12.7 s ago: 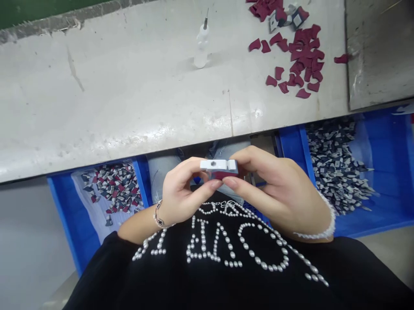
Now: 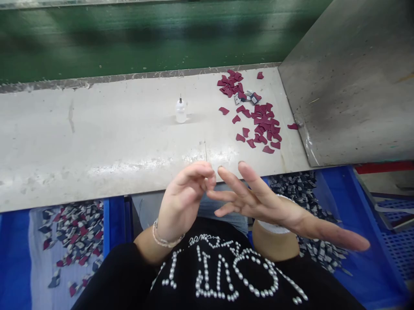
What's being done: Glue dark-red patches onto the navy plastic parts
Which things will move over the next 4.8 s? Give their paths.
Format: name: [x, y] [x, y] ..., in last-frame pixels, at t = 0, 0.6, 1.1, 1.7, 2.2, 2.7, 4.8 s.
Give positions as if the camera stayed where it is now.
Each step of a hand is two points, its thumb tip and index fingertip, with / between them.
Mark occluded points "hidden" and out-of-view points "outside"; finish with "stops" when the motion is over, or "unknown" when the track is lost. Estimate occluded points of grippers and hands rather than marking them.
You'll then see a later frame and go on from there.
left hand: [197, 192]/[219, 175] [141, 175]/[209, 165] [225, 196]/[234, 171] [221, 190]/[229, 176] [218, 193]/[225, 186] [206, 186]/[217, 190] unknown
right hand: [370, 270]/[220, 166] [362, 263]/[258, 217] [363, 244]/[239, 179] [347, 302]/[241, 181] [317, 274]/[236, 175] [318, 200]/[221, 175] [286, 196]/[287, 192]

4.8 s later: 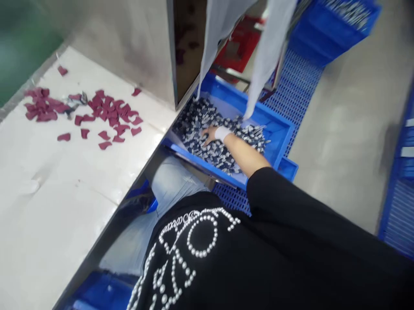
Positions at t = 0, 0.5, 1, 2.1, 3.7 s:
handful of navy plastic parts: hidden hidden hidden [207, 143] outside
right hand: [202, 142]/[203, 138] [213, 138]/[214, 134] [216, 145]/[217, 142] [210, 140]/[207, 139] outside

